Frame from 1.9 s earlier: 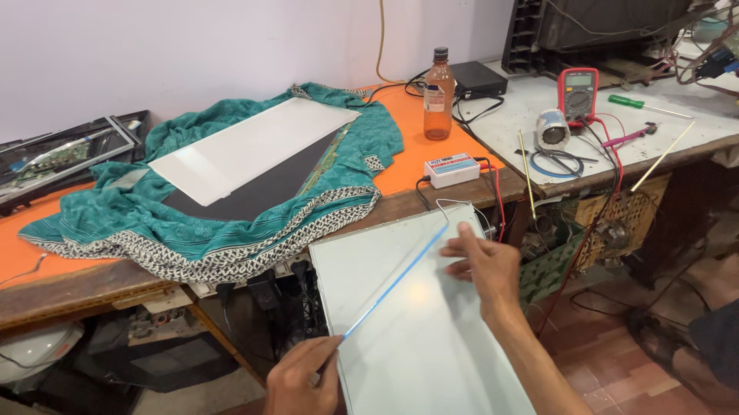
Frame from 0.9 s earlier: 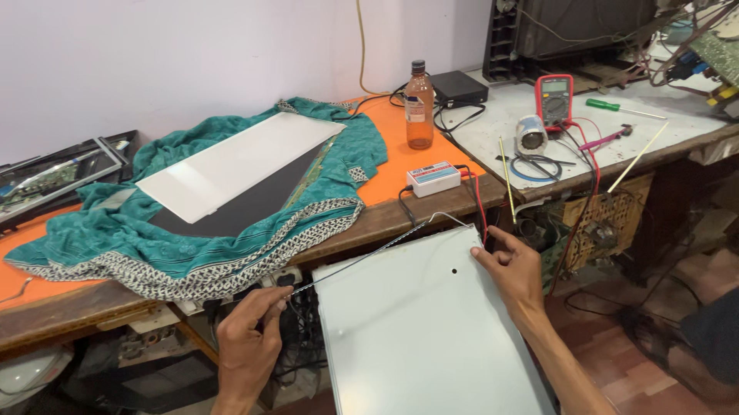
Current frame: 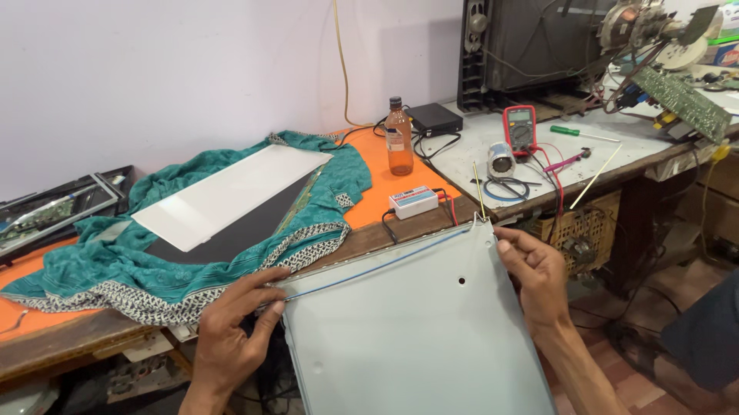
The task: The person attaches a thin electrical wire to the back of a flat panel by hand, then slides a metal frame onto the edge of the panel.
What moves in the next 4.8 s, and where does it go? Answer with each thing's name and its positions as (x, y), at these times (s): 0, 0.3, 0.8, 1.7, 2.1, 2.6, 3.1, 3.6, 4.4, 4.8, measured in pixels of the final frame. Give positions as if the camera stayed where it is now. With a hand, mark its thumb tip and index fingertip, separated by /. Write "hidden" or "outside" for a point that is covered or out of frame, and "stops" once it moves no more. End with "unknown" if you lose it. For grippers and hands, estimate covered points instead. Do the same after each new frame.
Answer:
thin LED strip with blue backing: (379, 267) (399, 280) (390, 267) (398, 263) (398, 261) (396, 258) (393, 257) (402, 253) (400, 250) (393, 253)
grey metal display back panel: (410, 332) (425, 332) (417, 336) (426, 339) (422, 337) (418, 338) (413, 347) (418, 347) (416, 344) (415, 337)
left hand: (282, 304)/(284, 294) (289, 307)/(292, 295) (285, 307)/(279, 297) (297, 300)/(293, 291) (298, 297)/(294, 287) (302, 293)/(300, 282) (304, 294)/(270, 248) (297, 292)/(288, 276) (294, 287)/(287, 277) (293, 286)/(281, 275)
right hand: (501, 244)/(490, 230) (509, 248)/(493, 241) (524, 240)/(512, 243) (495, 239)/(505, 215) (492, 235)/(500, 217) (489, 230)/(495, 212) (497, 226)/(506, 214) (500, 225)/(510, 215) (496, 228)/(509, 219) (490, 231)/(511, 207)

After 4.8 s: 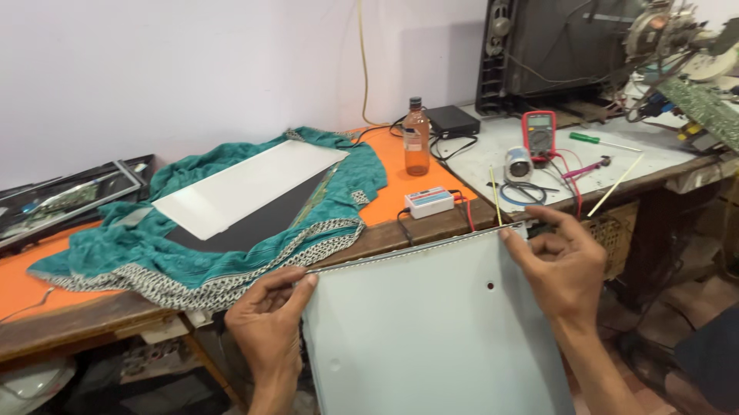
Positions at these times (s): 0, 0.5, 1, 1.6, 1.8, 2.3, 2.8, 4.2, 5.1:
thin LED strip with blue backing: (409, 251) (409, 253) (407, 253) (424, 250) (425, 250) (401, 230) (375, 225) stops
grey metal display back panel: (431, 334) (430, 334) (432, 338) (443, 337) (444, 336) (422, 317) (400, 301) (401, 297) (400, 295)
left hand: (310, 279)/(298, 269) (313, 281)/(300, 268) (318, 276)/(308, 267) (337, 275)/(319, 271) (338, 274)/(320, 269) (332, 245)/(321, 238) (322, 242)/(313, 237) (361, 229)/(357, 227) (358, 258)/(362, 230)
right hand: (507, 234)/(528, 212) (509, 233)/(519, 218) (501, 237)/(522, 221) (509, 236)/(533, 232) (511, 236)/(535, 231) (474, 218)/(493, 206) (435, 212)/(451, 205) (392, 226)/(395, 218) (395, 230)/(391, 221)

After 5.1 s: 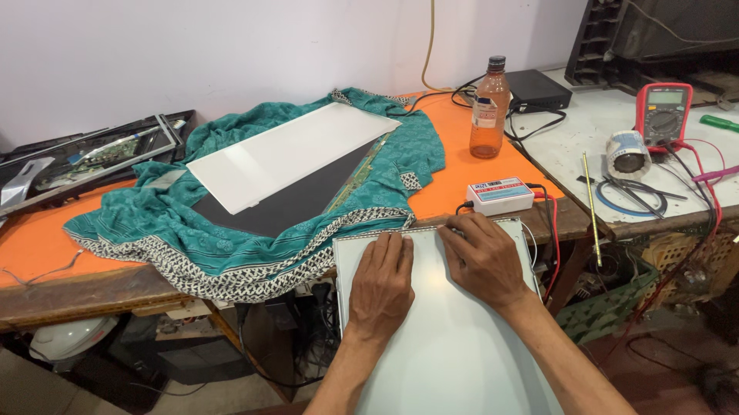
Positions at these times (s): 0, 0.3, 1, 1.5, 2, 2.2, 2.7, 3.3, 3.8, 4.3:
grey metal display back panel: (445, 326) (443, 326) (448, 327) (449, 329) (453, 333) (450, 334) (444, 332) (445, 331) (442, 320) (438, 311)
left hand: (396, 270)/(404, 237) (394, 261)/(400, 233) (400, 245)/(407, 231) (402, 248)/(408, 244) (415, 258)/(419, 233) (412, 255)/(418, 232) (414, 242)/(416, 234) (420, 239)/(418, 232) (417, 238)/(418, 229) (407, 243)/(393, 221)
right hand: (447, 241)/(443, 230) (449, 238)/(445, 228) (491, 231)/(487, 218) (475, 232)/(471, 222) (486, 242)/(477, 228) (517, 236)/(517, 215) (528, 232)/(523, 211) (525, 227)/(524, 206) (516, 234)/(507, 228) (501, 234)/(506, 230)

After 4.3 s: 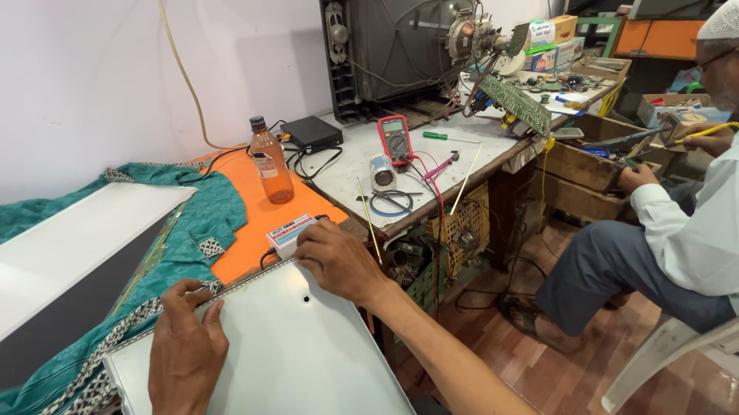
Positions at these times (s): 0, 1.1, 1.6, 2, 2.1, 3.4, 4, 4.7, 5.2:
thin LED strip with blue backing: (219, 295) (236, 289) (236, 291) (242, 289) (243, 289) (225, 297) (212, 308) (196, 308) (208, 305)
grey metal display back panel: (266, 357) (280, 372) (281, 373) (285, 373) (285, 372) (273, 391) (269, 402) (260, 397) (253, 370)
left hand: (218, 303)/(196, 287) (223, 313)/(219, 298) (162, 341)/(147, 319) (152, 343)/(147, 329) (157, 340)/(155, 333) (114, 359)/(121, 353) (105, 371)/(112, 358) (103, 382)/(71, 366) (97, 362)/(90, 355)
right hand: (301, 263)/(302, 258) (315, 267)/(300, 259) (322, 259)/(314, 231) (335, 257)/(324, 235) (337, 256)/(325, 233) (326, 262)/(315, 250) (277, 293)/(263, 281) (285, 286)/(252, 279) (269, 294)/(246, 287)

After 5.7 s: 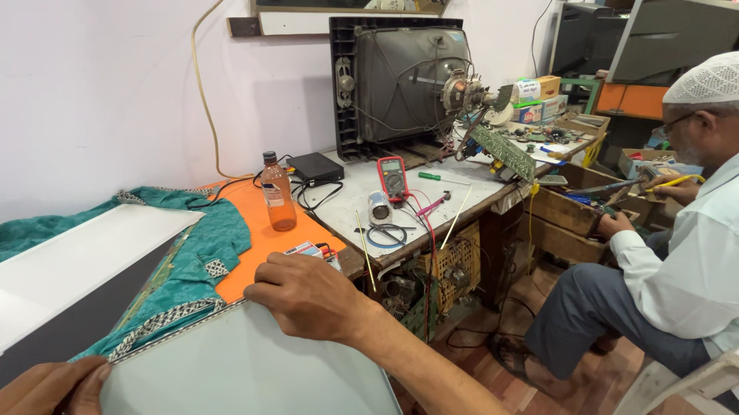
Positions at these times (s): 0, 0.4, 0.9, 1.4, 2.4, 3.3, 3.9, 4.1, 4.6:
thin LED strip with blue backing: (217, 314) (216, 313) (245, 305) (246, 303) (251, 300) (254, 298) (250, 292) (256, 293) (259, 293)
grey metal display back panel: (254, 373) (254, 367) (287, 388) (291, 391) (296, 381) (293, 370) stops
left hand: (107, 368)/(96, 362) (112, 372)/(99, 366) (149, 372)/(133, 365) (151, 363)/(129, 353) (167, 351)/(156, 344) (181, 349)/(166, 339) stops
right hand: (274, 300)/(261, 298) (280, 299)/(263, 293) (302, 300)/(284, 294) (296, 294)/(288, 288) (290, 291)/(283, 286) (287, 292)/(280, 286) (320, 266)/(315, 250) (338, 264)/(334, 248) (343, 269)/(337, 252)

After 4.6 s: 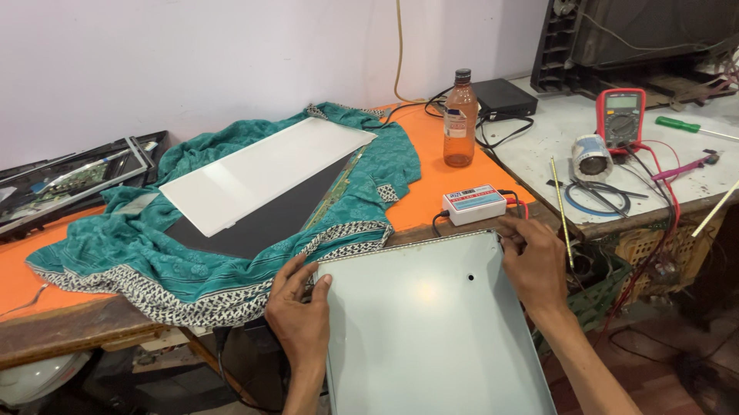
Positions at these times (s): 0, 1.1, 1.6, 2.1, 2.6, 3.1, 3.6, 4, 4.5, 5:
thin LED strip with blue backing: (405, 244) (414, 256) (417, 252) (418, 248) (423, 248) (419, 246) stops
grey metal display back panel: (428, 332) (429, 330) (430, 332) (429, 333) (431, 330) (427, 330) (425, 309) (426, 307) (428, 305) (426, 311)
left hand: (328, 278)/(318, 264) (349, 290)/(349, 275) (351, 270)/(353, 266) (341, 267)/(353, 255) (347, 267)/(360, 257) (350, 262)/(359, 257) (342, 268)/(352, 259) (347, 272)/(358, 259) (343, 272)/(356, 260) (358, 271)/(357, 260)
right hand: (506, 241)/(503, 219) (508, 237)/(505, 212) (505, 231)/(500, 214) (504, 231)/(499, 217) (503, 233)/(496, 221) (495, 237)/(488, 228) (481, 241)/(475, 230) (486, 240)/(479, 232) (484, 249)/(475, 236) (483, 258)/(474, 234)

